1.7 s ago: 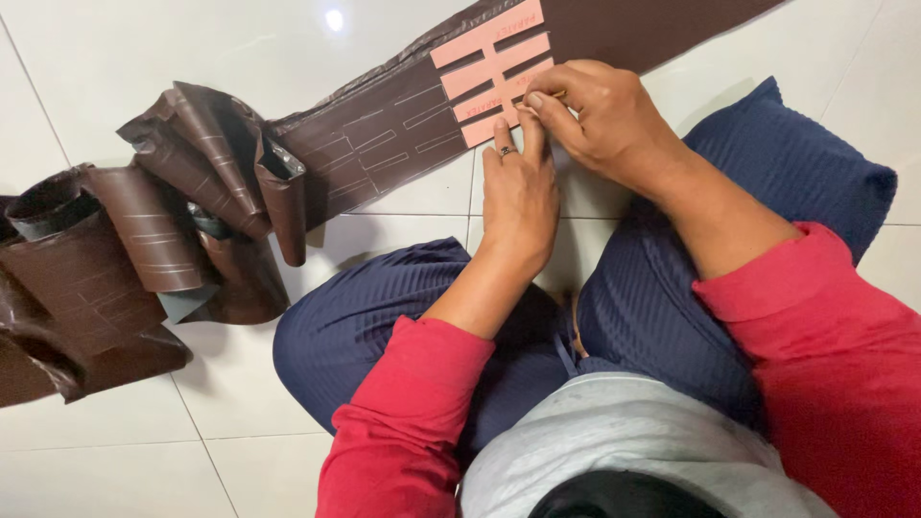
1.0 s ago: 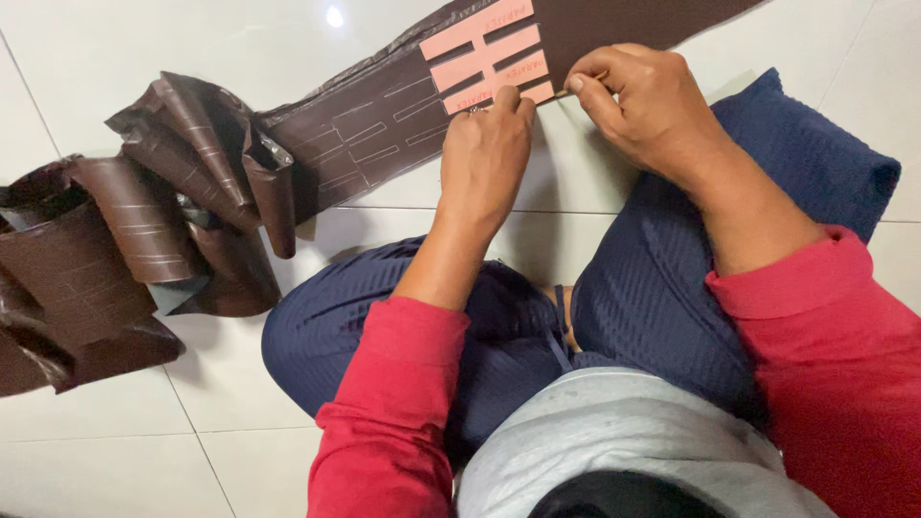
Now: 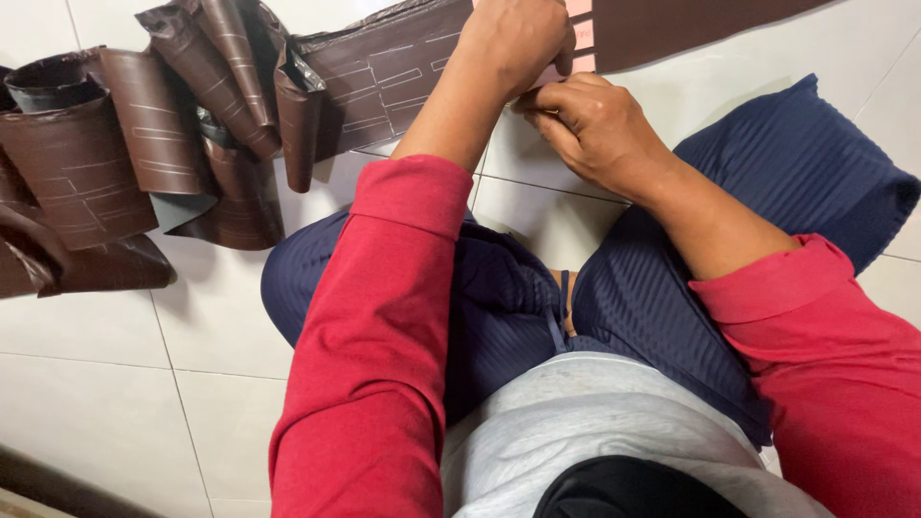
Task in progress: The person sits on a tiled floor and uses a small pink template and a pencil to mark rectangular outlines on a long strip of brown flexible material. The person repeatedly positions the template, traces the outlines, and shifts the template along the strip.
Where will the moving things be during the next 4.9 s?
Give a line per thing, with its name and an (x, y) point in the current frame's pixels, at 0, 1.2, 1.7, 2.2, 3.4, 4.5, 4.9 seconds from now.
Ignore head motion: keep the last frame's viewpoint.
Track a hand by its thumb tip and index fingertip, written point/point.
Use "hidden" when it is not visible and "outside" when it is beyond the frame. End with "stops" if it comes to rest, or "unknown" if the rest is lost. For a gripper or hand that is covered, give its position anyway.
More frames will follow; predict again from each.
pink slotted template: (573, 32) (530, 25) (544, 24) outside (526, 14) stops
long brown leather-like strip: (377, 83) (377, 83) (369, 80) (342, 56) (328, 61) stops
left hand: (552, 60)/(560, 55) (476, 31)/outside (458, 37)/(366, 3) (357, 42)/(305, 49) (462, 61)/outside (484, 83)/outside (483, 83)/outside
right hand: (536, 119)/(525, 106) (564, 47)/outside (583, 2)/outside outside outside outside outside

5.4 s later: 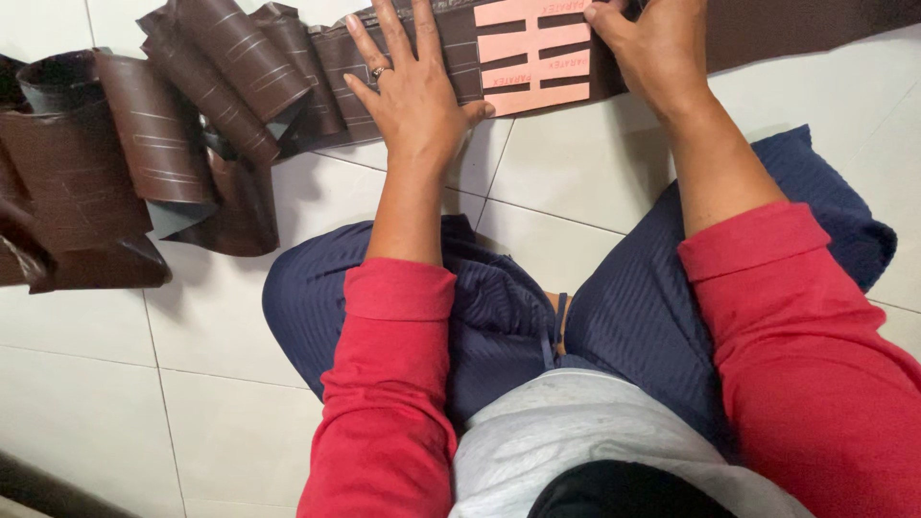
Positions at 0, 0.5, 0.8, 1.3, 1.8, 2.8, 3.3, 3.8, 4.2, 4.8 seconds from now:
left hand: (486, 112)/outside (474, 116)/outside (482, 115)/outside (485, 115)/outside (483, 116)/outside (488, 114)/outside (474, 97)/outside (564, 168)/(584, 105) (558, 160)/(576, 92) (562, 173)/(563, 120)
right hand: (600, 12)/(609, 7) (600, 11)/(610, 9) (599, 10)/(609, 2) (595, 6)/(605, 1) (594, 8)/(603, 2) (596, 8)/outside (594, 9)/outside (594, 7)/(607, 0) (600, 7)/(611, 0) (530, 67)/(527, 70)

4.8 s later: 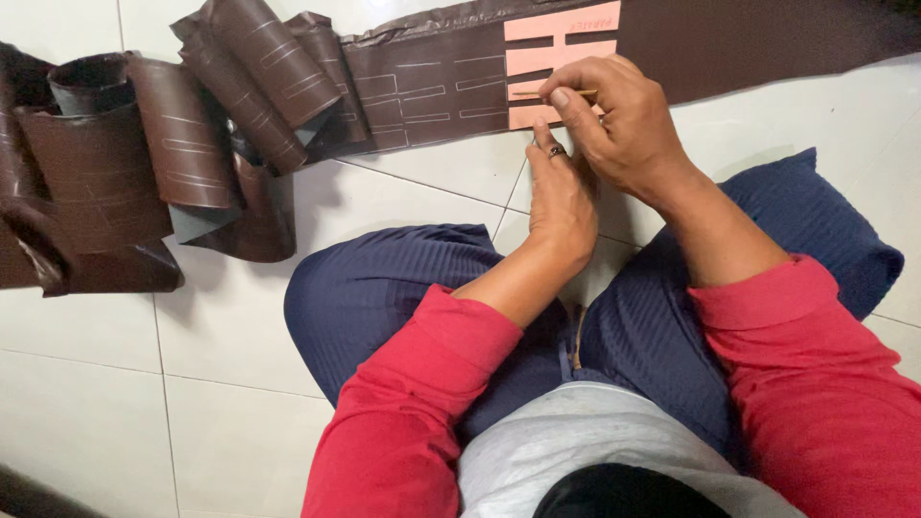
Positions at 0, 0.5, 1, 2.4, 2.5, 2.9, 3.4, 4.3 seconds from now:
thin pencil: (554, 94) (548, 98) (565, 90) (573, 63) (571, 63) (535, 70) (536, 47) (595, 31)
left hand: (580, 189)/(581, 137) (577, 186)/(577, 139) (583, 179)/(583, 126) (581, 173)/(584, 116) (582, 173)/(584, 115) (581, 189)/(582, 147) (584, 191)/(586, 141) (579, 159)/(581, 106)
right hand: (563, 88)/(557, 91) (559, 94)/(557, 94) (572, 80)/(576, 85) (584, 62)/(582, 67) (584, 61)/(580, 64) (544, 67)/(546, 68) (549, 51)/(540, 47) (603, 27)/(598, 28)

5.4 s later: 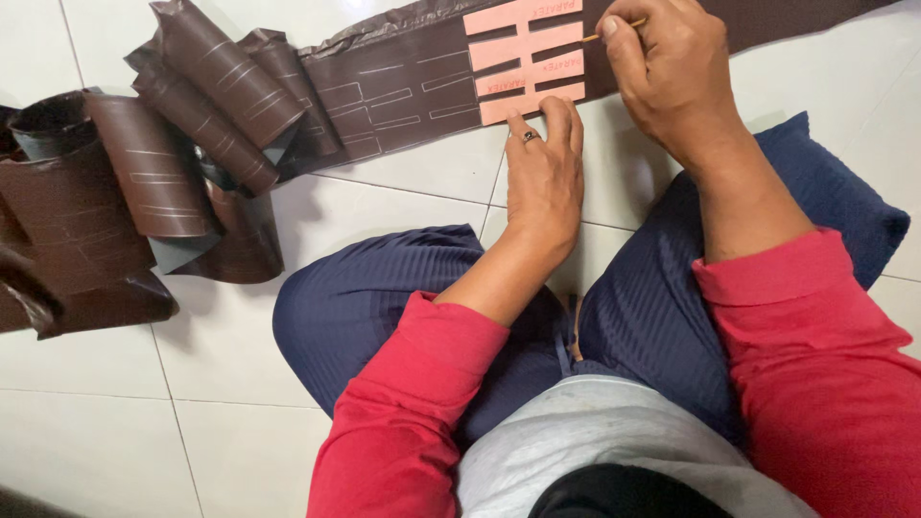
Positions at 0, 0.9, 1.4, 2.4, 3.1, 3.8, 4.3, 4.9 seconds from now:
pink slotted template: (527, 58) (525, 59) (523, 60) (522, 62) (522, 60) (527, 62) (546, 52) (529, 61)
thin pencil: (610, 32) (609, 47) (613, 53) (553, 96) (607, 83) (584, 104) (511, 130) hidden
long brown leather-like strip: (353, 98) (353, 98) (353, 98) (353, 98) (353, 98) (353, 98) (353, 98) (373, 93)
left hand: (561, 150)/(552, 94) (558, 151)/(551, 96) (556, 152)/(552, 94) (560, 160)/(556, 104) (540, 125)/(543, 122) (529, 99)/(544, 101) (522, 99)/(540, 81) (530, 88)/outside
right hand: (626, 31)/(617, 32) (614, 42)/(612, 46) (621, 52)/(618, 56) (560, 94)/(568, 93) (620, 80)/(615, 83) (593, 99)/(596, 100) (518, 139)/(517, 126) (649, 29)/(651, 21)

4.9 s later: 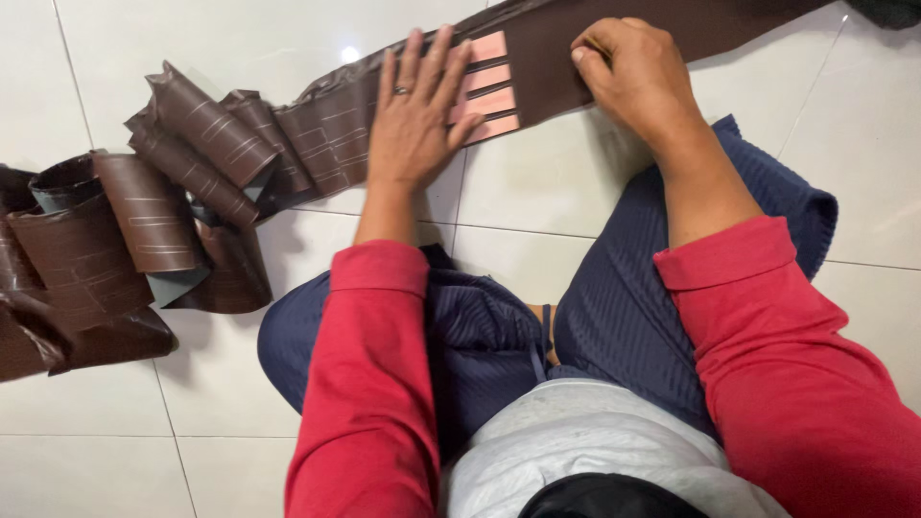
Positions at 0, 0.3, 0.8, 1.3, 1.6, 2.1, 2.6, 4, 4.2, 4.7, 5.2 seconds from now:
pink slotted template: (478, 89) (371, 116) (354, 123) (358, 128) (357, 128) (358, 129) (354, 134) (365, 117) (395, 89) (490, 94) (455, 113)
thin pencil: hidden hidden hidden hidden hidden hidden hidden hidden (604, 23) (532, 83) (464, 138)
long brown leather-like strip: (345, 132) (430, 90) (429, 85) (428, 109) (427, 89) (435, 87) (435, 100) (422, 91) (436, 66) (361, 123) (323, 132)
left hand: (483, 113)/(461, 37) (386, 142)/(357, 70) (364, 150)/(337, 82) (365, 154)/(344, 88) (366, 153)/(345, 89) (360, 157)/(340, 91) (358, 161)/(338, 95) (378, 139)/(352, 68) (407, 106)/(378, 39) (494, 104)/(446, 41) (416, 105)/(342, 73)
right hand: (579, 50)/(581, 44) (665, 23)/(664, 7) (821, 65)/outside (829, 26)/outside (827, 9)/outside (776, 12)/outside outside unknown

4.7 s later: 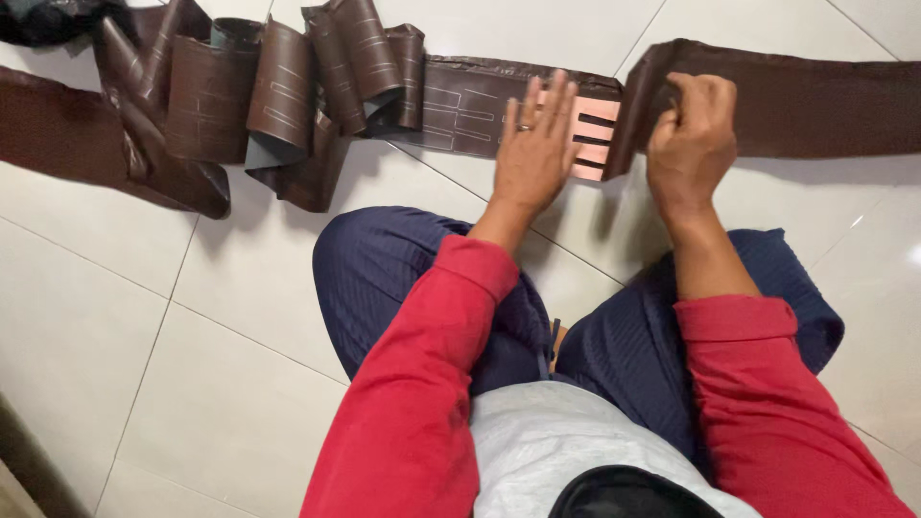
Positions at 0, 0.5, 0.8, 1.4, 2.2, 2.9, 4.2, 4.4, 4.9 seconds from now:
pink slotted template: (581, 135) (548, 138) (552, 145) (624, 102) (604, 78) (594, 88) (578, 104) stops
thin pencil: (619, 141) (547, 160) (540, 196) (632, 153) (753, 98) hidden hidden hidden hidden
long brown leather-like strip: (482, 108) (440, 105) (443, 102) (417, 118) (430, 84) stops
left hand: (581, 145)/(568, 79) (520, 118)/(476, 67) (514, 100)/(457, 61) (374, 119)/(316, 86) (536, 115)/(491, 39) (531, 136)/(522, 56) (532, 152)/(490, 40) stops
right hand: (670, 112)/(666, 84) (533, 186)/(551, 112) (544, 180)/(546, 166) (661, 133)/(650, 112) (701, 126)/(753, 63) (617, 122)/(653, 111) (616, 139)/(628, 144) (616, 141)/(628, 146) (630, 136)/(642, 143)

